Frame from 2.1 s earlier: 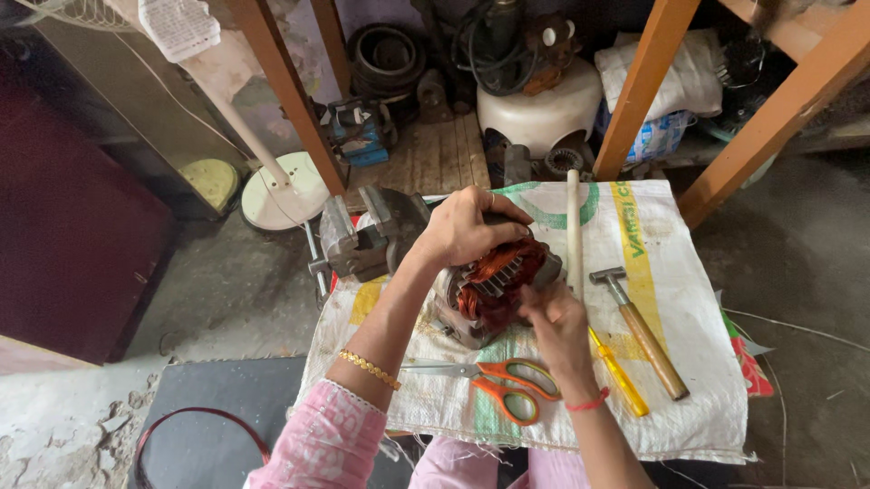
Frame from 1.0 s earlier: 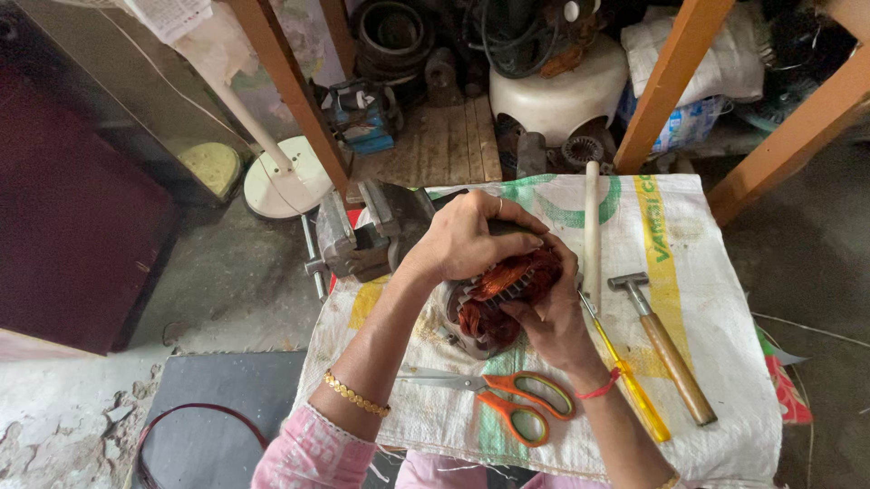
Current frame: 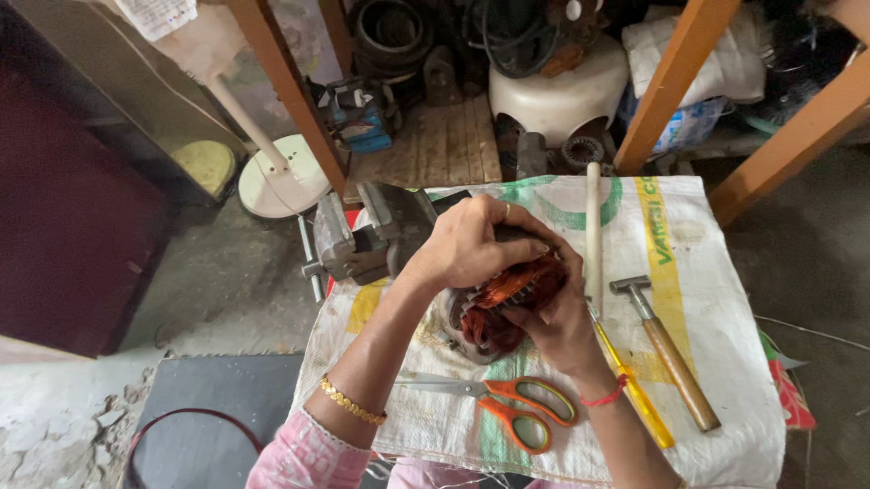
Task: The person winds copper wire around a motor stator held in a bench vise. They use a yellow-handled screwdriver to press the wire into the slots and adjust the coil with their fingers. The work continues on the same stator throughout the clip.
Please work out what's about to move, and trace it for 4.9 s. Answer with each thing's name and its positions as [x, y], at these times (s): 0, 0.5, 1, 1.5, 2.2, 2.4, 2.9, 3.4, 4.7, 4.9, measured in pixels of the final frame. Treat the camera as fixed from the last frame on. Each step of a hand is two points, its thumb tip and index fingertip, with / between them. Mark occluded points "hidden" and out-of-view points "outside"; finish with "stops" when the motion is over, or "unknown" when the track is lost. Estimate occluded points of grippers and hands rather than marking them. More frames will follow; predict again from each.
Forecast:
right hand: [505, 309]/[545, 232] [504, 305]/[549, 243] [510, 321]/[548, 307] [518, 323]/[526, 315] [505, 337]/[514, 322] [506, 337]/[515, 319] [531, 326]/[533, 323] [524, 328]/[525, 334] [520, 320]/[527, 317] [529, 310]/[573, 285]

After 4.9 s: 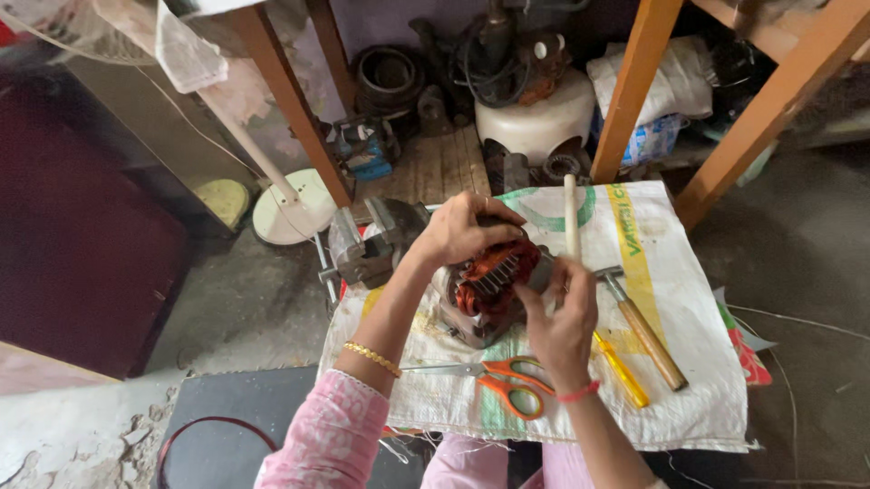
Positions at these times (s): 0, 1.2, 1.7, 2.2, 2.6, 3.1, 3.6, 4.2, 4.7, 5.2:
left hand: [512, 235]/[517, 220] [460, 253]/[450, 239] [467, 252]/[457, 255] [465, 252]/[454, 249] [462, 262]/[447, 237] [461, 259]/[448, 242] [465, 252]/[459, 248] [468, 254]/[466, 260] [468, 257]/[463, 251] [472, 283]/[484, 239]
right hand: [515, 286]/[551, 265] [496, 292]/[531, 232] [497, 286]/[536, 239] [502, 291]/[532, 238] [499, 289]/[536, 228] [497, 288]/[533, 237] [501, 286]/[536, 242] [502, 280]/[517, 250] [502, 287]/[514, 251] [505, 294]/[515, 255]

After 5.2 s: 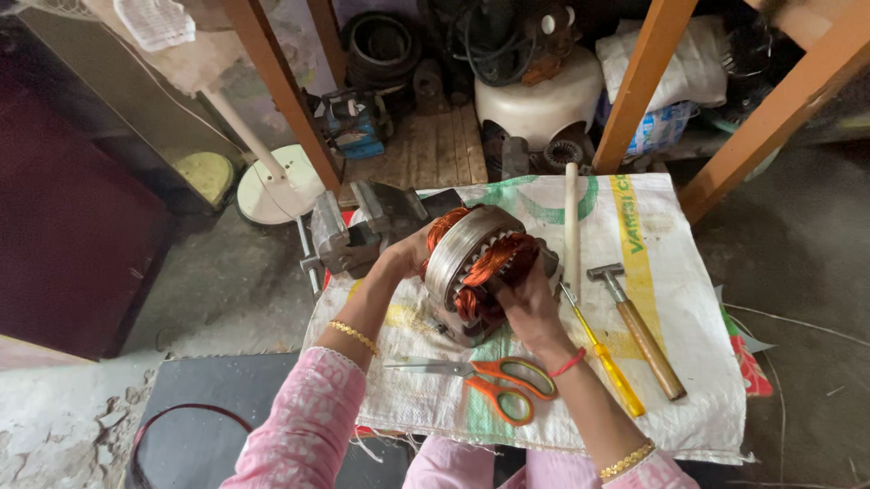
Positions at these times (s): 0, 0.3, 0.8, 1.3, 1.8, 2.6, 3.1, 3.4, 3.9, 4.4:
yellow-handled screwdriver: [600, 350] [600, 350] [600, 350] [600, 350] [597, 338] [594, 311] [598, 354] [599, 360] [590, 360] [577, 360]
left hand: [462, 272]/[475, 224] [469, 261]/[473, 224] [462, 273]/[476, 235] [464, 248]/[471, 236] [464, 253]/[471, 237] [467, 262]/[477, 236] [461, 263]/[471, 231] [462, 264]/[469, 238] [466, 252]/[473, 236] [463, 259]/[471, 245]
right hand: [495, 286]/[506, 244] [498, 279]/[500, 250] [494, 285]/[498, 253] [564, 288]/[576, 282] [576, 303]/[575, 294] [532, 306]/[519, 297] [563, 310]/[553, 291] [547, 301]/[546, 283] [476, 330]/[475, 288] [489, 335]/[485, 284]

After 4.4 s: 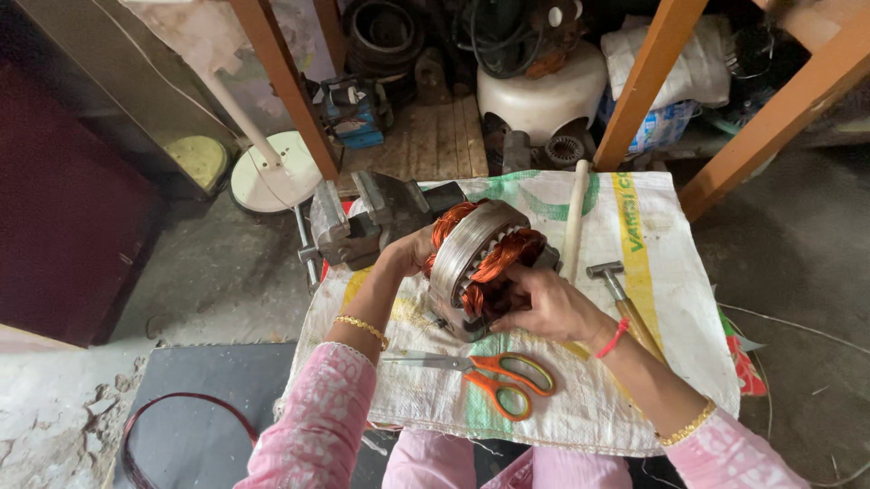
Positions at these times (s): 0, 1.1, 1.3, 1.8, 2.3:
left hand: [466, 255]/[473, 241] [472, 248]/[479, 222] [474, 247]/[483, 215] [472, 253]/[478, 218] [478, 249]/[488, 230]
right hand: [495, 331]/[491, 281] [476, 315]/[500, 311] [481, 312]/[496, 318] [498, 317]/[511, 284] [490, 308]/[502, 295]

